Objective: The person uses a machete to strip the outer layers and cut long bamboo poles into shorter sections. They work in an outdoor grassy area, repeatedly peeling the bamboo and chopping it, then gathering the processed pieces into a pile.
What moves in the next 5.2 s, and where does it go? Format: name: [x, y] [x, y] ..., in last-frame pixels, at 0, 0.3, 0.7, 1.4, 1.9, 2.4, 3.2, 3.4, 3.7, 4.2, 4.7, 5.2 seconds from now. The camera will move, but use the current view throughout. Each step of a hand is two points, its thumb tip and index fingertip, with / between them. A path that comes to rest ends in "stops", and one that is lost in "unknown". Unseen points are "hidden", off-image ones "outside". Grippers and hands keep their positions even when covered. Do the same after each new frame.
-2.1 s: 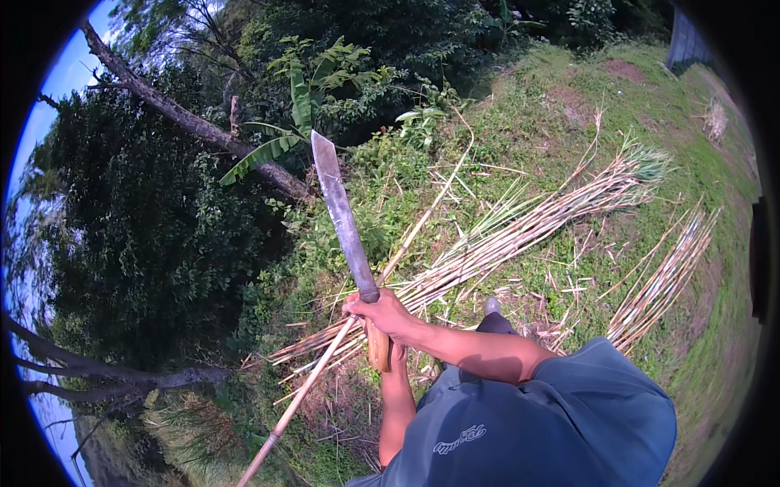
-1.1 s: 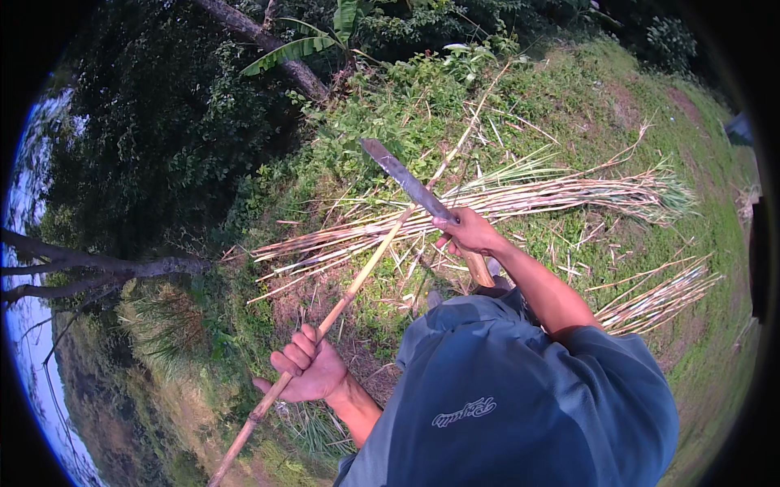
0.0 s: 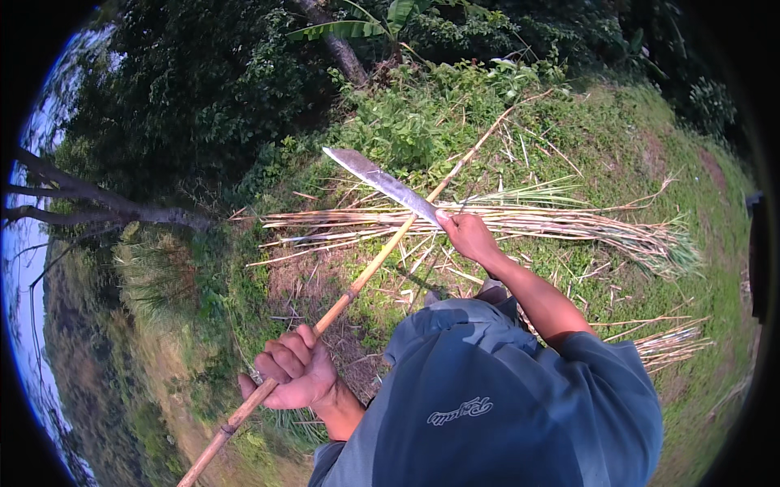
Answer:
machete with wooden handle: [414, 203] [411, 206] [418, 206] [411, 197] [405, 204] [435, 207] [473, 230] [470, 229] [471, 234] [518, 248] [558, 303] [550, 340]
long tan bamboo pole: [372, 268] [374, 279] [369, 284] [357, 266] [333, 282] [351, 284] [381, 321] [383, 324] [377, 327] [310, 298] [298, 283] [312, 239]
left hand: [237, 378]/[285, 383] [243, 377]/[289, 383] [241, 429]/[291, 421] [200, 450]/[244, 447] [198, 420]/[238, 417] [174, 441]/[190, 431] [154, 479]/[150, 467] [152, 474]/[148, 460] [142, 481]/[138, 463] [159, 398]/[157, 387] [166, 324]/[188, 321] [243, 218]/[257, 232]
right hand: [442, 213]/[455, 232] [439, 217]/[449, 236] [451, 219]/[464, 242] [450, 209]/[467, 235] [423, 224]/[444, 248] [442, 211]/[444, 242] [460, 242]/[464, 250] [452, 237]/[454, 242] [454, 238]/[456, 243] [508, 248]/[508, 255] [551, 302]/[545, 311] [550, 346]/[546, 347]

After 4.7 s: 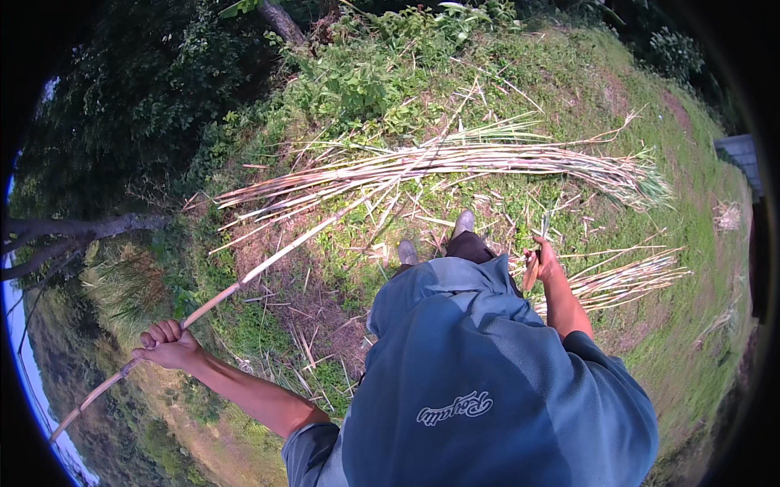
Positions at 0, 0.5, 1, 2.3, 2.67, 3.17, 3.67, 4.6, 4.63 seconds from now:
machete with wooden handle: [542, 237] [540, 275] [544, 304] [531, 189] [542, 249] [567, 283] [558, 195] [517, 165] [512, 158]
long tan bamboo pole: [268, 262] [273, 209] [279, 242] [294, 218] [277, 225] [280, 279] [413, 52] [233, 238] [232, 243]
left hand: [140, 349]/[161, 338] [193, 204]/[212, 215] [204, 243]/[219, 252] [136, 219]/[154, 241] [181, 223]/[196, 240] [209, 285]/[224, 298] [408, 20]/[408, 42] [80, 267]/[108, 278] [89, 281]/[115, 290]
right hand: [535, 236]/[530, 246] [541, 281]/[537, 282] [544, 310]/[541, 312] [531, 206]/[534, 206] [539, 268]/[537, 270] [566, 297]/[563, 302] [558, 214]/[557, 216] [521, 204]/[525, 203] [515, 198]/[519, 196]

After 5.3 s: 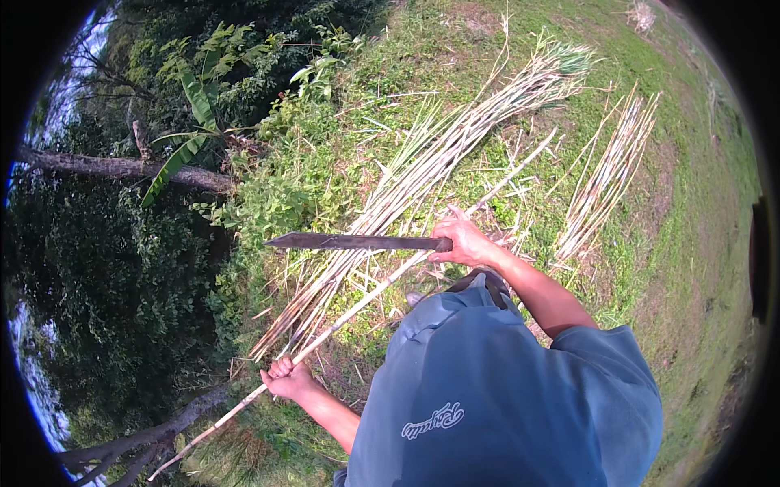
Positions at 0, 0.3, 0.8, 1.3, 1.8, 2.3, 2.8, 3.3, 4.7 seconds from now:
machete with wooden handle: [384, 242] [535, 140] [623, 177] [629, 153] [690, 97] [591, 197] [600, 199] [629, 206] hidden
long tan bamboo pole: [353, 310] [460, 254] [526, 223] [592, 164] [614, 98] [587, 119] [653, 67] [635, 41] [636, 191]
left hand: [258, 373]/[274, 379] [216, 373]/[223, 371] [289, 318]/[298, 311] [453, 261]/[442, 252] [424, 299]/[417, 296] [583, 131]/[588, 137] [649, 48]/[651, 53] [651, 51]/[650, 53] [411, 310]/[412, 318]
right hand: [432, 261]/[437, 245] [548, 191]/[554, 186] [589, 187]/[589, 192] [594, 161]/[591, 159] [666, 94]/[666, 97] [563, 232]/[564, 224] [577, 229]/[571, 228] [604, 213]/[598, 217] [619, 240]/[614, 246]

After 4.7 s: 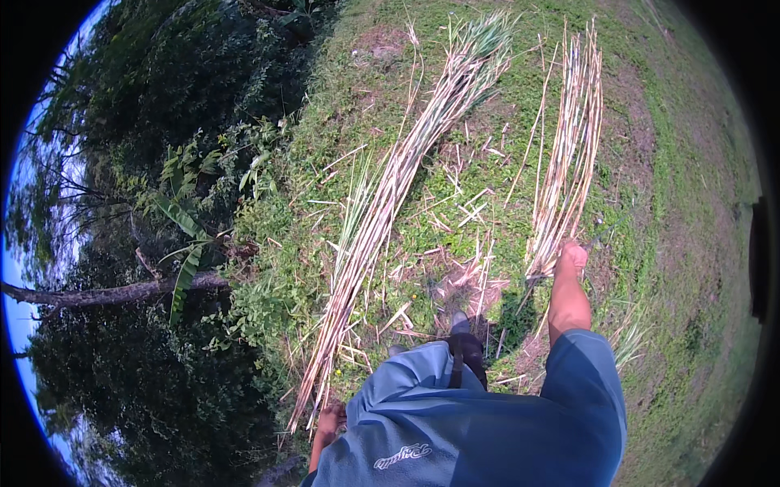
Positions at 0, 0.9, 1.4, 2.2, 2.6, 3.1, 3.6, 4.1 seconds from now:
machete with wooden handle: hidden [476, 319] [424, 290] [357, 260] [346, 240] [213, 329] [233, 484] outside
bamboo pole with dry sheaths: hidden hidden [358, 308] [340, 312] [307, 349] [276, 432] outside outside
left hand: [340, 404]/[345, 409] [340, 377]/[343, 381] [355, 320]/[350, 319] [299, 412]/[295, 419] [286, 475]/[281, 485] outside outside outside
right hand: [569, 242]/[567, 250] [481, 341]/[487, 342] [419, 317]/[421, 319] [350, 289]/[355, 291] [334, 257]/[337, 257] [236, 356]/[235, 354] outside outside

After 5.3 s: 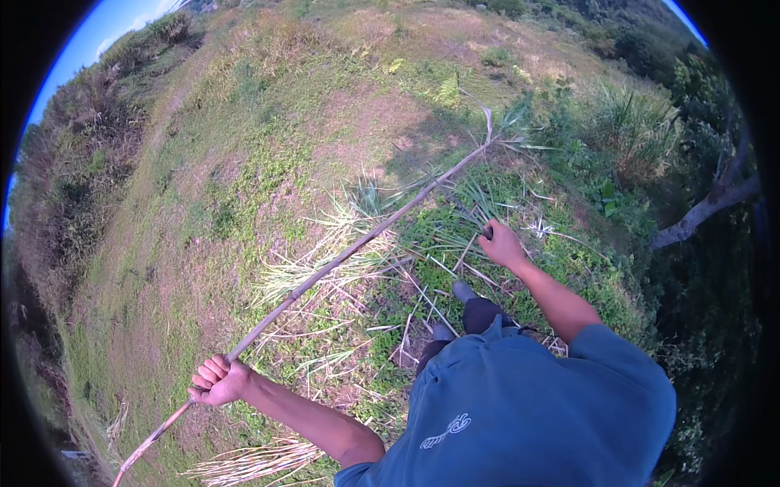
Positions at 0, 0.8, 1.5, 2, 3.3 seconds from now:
machete with wooden handle: [489, 233] [459, 158] [431, 102] [444, 131] [545, 256]
bamboo pole with dry sheaths: [311, 281] [199, 229] [302, 290] [385, 241] [350, 292]
left hand: [188, 388]/[210, 387] [75, 382]/[99, 386] [271, 311]/[287, 309] [329, 340]/[338, 337] [306, 357]/[306, 349]
right hand: [483, 240]/[490, 236] [518, 256]/[521, 255] [431, 139]/[433, 138] [427, 152]/[430, 153] [532, 276]/[535, 282]

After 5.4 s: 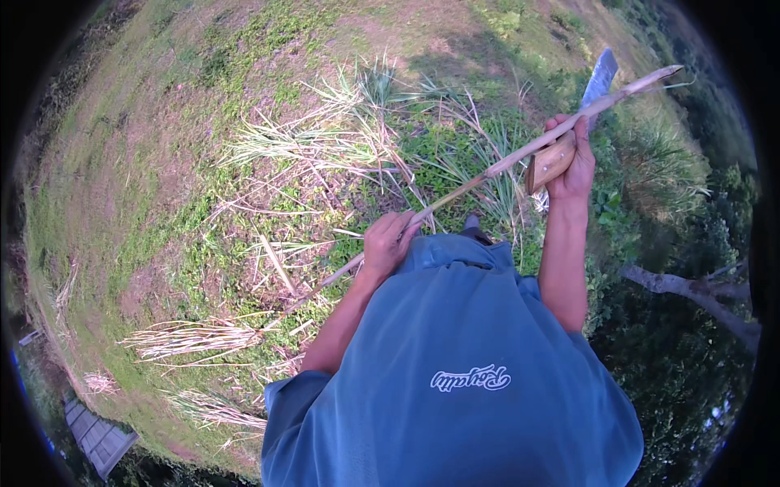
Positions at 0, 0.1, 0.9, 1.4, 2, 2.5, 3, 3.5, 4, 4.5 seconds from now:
machete with wooden handle: [583, 116] [583, 117] [597, 141] [626, 121] [529, 141] [511, 141] [475, 164] [531, 120] [692, 87] [623, 72]
bamboo pole with dry sheaths: [427, 212] [427, 213] [427, 228] [422, 226] [465, 201] [472, 203] [471, 197] [462, 194] [469, 195] [468, 198]
left hand: [416, 227]/[411, 211] [416, 225]/[412, 215] [410, 214]/[408, 214] [400, 242]/[393, 247] [442, 216]/[433, 231] [455, 208]/[451, 222] [451, 203]/[449, 220] [447, 208]/[445, 214] [447, 222]/[435, 227] [452, 221]/[441, 229]
right hand: [585, 124]/[565, 117] [585, 123]/[566, 116] [590, 137]/[578, 130] [618, 117]/[596, 115] [547, 205]/[548, 210] [529, 195]/[534, 203] [506, 204]/[513, 213] [541, 168]/[538, 186] [687, 112]/[674, 124] [629, 121]/[624, 136]

